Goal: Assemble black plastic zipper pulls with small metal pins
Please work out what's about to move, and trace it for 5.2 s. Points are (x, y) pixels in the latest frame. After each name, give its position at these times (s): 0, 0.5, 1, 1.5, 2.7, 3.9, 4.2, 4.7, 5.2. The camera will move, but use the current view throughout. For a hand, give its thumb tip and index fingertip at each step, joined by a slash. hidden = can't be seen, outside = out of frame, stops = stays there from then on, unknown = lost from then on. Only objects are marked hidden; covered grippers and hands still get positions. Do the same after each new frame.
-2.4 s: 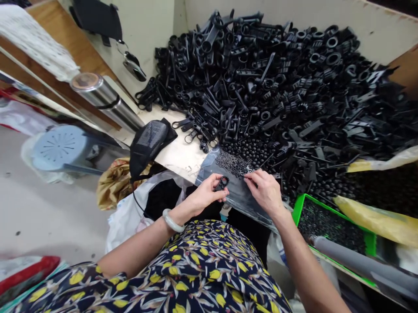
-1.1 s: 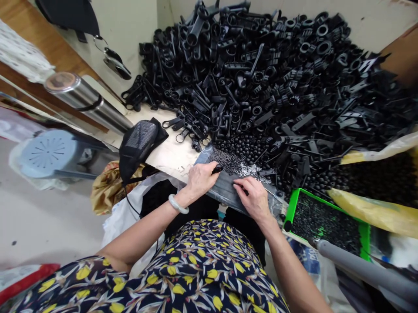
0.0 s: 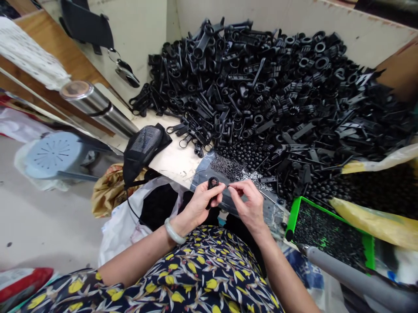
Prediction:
black plastic ring-ended pull: (212, 188) (211, 189) (216, 192) (215, 190) (222, 197) (221, 194) stops
left hand: (228, 185)/(219, 192) (228, 186)/(219, 195) (231, 193)/(226, 198) (230, 189)/(224, 195) (227, 208)/(228, 193) (222, 207)/(223, 198) (221, 206)/(222, 198) (224, 206)/(222, 197) (222, 209)/(223, 194)
right hand: (233, 189)/(230, 189) (232, 192)/(228, 190) (232, 195)/(228, 195) (231, 194)/(228, 191) (229, 201)/(228, 199) (226, 199)/(224, 199) (225, 198)/(225, 200) (228, 195)/(224, 199) (228, 208)/(217, 202)

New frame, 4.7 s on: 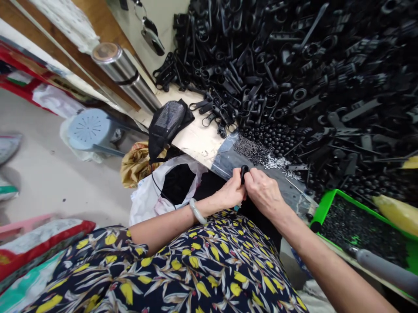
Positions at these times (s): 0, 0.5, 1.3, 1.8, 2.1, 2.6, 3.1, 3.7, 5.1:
black plastic ring-ended pull: (244, 175) (244, 176) (232, 171) (248, 163) (250, 158) (255, 169) (253, 169) (251, 167) (250, 180)
flat black plastic cover piece: hidden hidden hidden hidden (282, 164) (256, 178) (255, 179) (252, 173) (250, 181)
left hand: (247, 190)/(246, 180) (246, 192)/(247, 177) (242, 171)/(240, 170) (258, 162)/(255, 158) (253, 163)/(256, 152) (262, 169)/(262, 164) (262, 169)/(259, 165) (260, 169)/(261, 166) (252, 191)/(258, 180)
right hand: (251, 179)/(246, 183) (250, 192)/(239, 185) (351, 118)/(345, 110) (367, 115)/(364, 120) (293, 164)/(290, 160) (259, 179)/(257, 175) (261, 180)/(258, 175) (261, 176)/(262, 169) (246, 186)/(242, 169)

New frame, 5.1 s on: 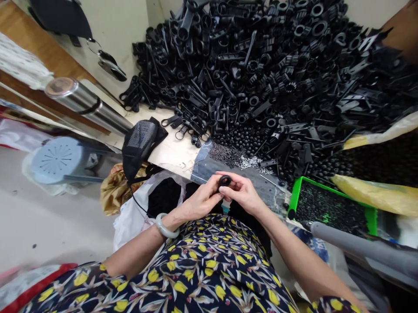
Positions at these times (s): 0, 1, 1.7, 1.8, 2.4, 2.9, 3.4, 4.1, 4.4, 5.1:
black plastic ring-ended pull: (223, 183) (213, 172) (220, 171) (222, 172) (212, 168) (222, 172) (221, 176) (232, 178) (239, 178) (238, 177)
flat black plastic cover piece: (223, 184) (216, 177) (219, 174) (222, 174) (212, 172) (224, 174) (223, 177) (234, 179) hidden hidden
left hand: (226, 193)/(231, 182) (219, 174)/(219, 167) (221, 176)/(226, 168) (223, 183)/(226, 167) (215, 169)/(221, 166) (201, 168)/(203, 161) (219, 142)/(220, 140) (227, 171)/(228, 167) (237, 181)/(239, 178) (239, 180)/(239, 177)
right hand: (220, 189)/(216, 173) (218, 184)/(213, 186) (223, 177)/(222, 164) (216, 177)/(211, 167) (230, 171)/(222, 157) (230, 179)/(227, 179) (232, 179)/(228, 177) (238, 185)/(236, 174) (253, 181)/(250, 175) (242, 169)/(241, 171)

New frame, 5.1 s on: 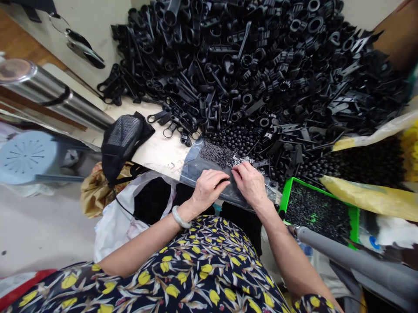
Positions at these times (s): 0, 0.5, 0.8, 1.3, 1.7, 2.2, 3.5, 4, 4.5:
grey electric screwdriver: (353, 258) (353, 258) (353, 258) (353, 258) (353, 258) (371, 265) (282, 174) (269, 166) (329, 214)
small metal screw: hidden (236, 170) (236, 176) (229, 179) (226, 181) hidden hidden hidden hidden
left hand: (229, 182)/(230, 179) (229, 183)/(229, 180) (230, 183)/(229, 180) (229, 183)/(228, 182) (228, 183)/(228, 182) (227, 184)/(229, 183) (226, 182)/(228, 185) (228, 183)/(227, 184) (216, 190)/(215, 187)
right hand: (233, 170)/(233, 172) (237, 171)/(235, 172) (238, 178)/(237, 178) (232, 180)/(231, 179) (226, 183)/(230, 178) (303, 248)/(331, 232) (236, 168)/(238, 173) (228, 166)/(234, 171) (264, 204)/(274, 198)

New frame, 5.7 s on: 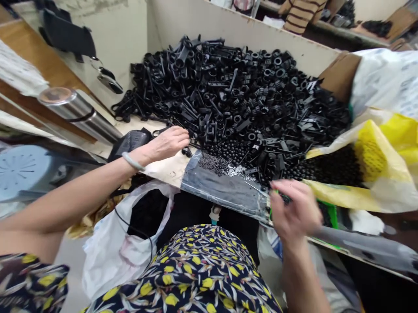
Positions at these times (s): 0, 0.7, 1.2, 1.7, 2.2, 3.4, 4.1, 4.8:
black plastic ring-ended pull: hidden (209, 187) (205, 184) (202, 176) (205, 177) (211, 178) (208, 179) (209, 186)
left hand: (186, 145)/(187, 150) (216, 185)/(209, 189) (214, 182)/(209, 178) (207, 173)/(210, 167) (213, 174)/(212, 169) (220, 184)/(221, 175) (214, 186)/(218, 179) (217, 185)/(218, 185)
right hand: (271, 187)/(275, 182) (237, 160)/(235, 159) (225, 152)/(221, 153) (217, 141)/(218, 142) (245, 135)/(243, 134) (220, 180)/(214, 170) (216, 182)/(210, 171) (219, 188)/(213, 178)

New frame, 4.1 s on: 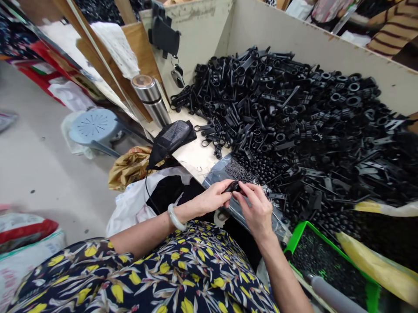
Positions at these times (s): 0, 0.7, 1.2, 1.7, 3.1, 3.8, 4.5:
black plastic ring-ended pull: (231, 188) (230, 194) (231, 201) (236, 199) (231, 199) (230, 201) (228, 180)
left hand: (236, 196)/(241, 191) (239, 197)/(239, 197) (238, 204)/(242, 201) (236, 203)/(241, 194) (237, 210)/(237, 204) (238, 210)/(235, 209) (234, 184)/(230, 187)
right hand: (238, 194)/(237, 181) (240, 201)/(237, 189) (238, 202)/(236, 191) (244, 203)/(241, 194) (237, 204)/(236, 194) (237, 204)/(233, 193) (253, 194)/(250, 195)

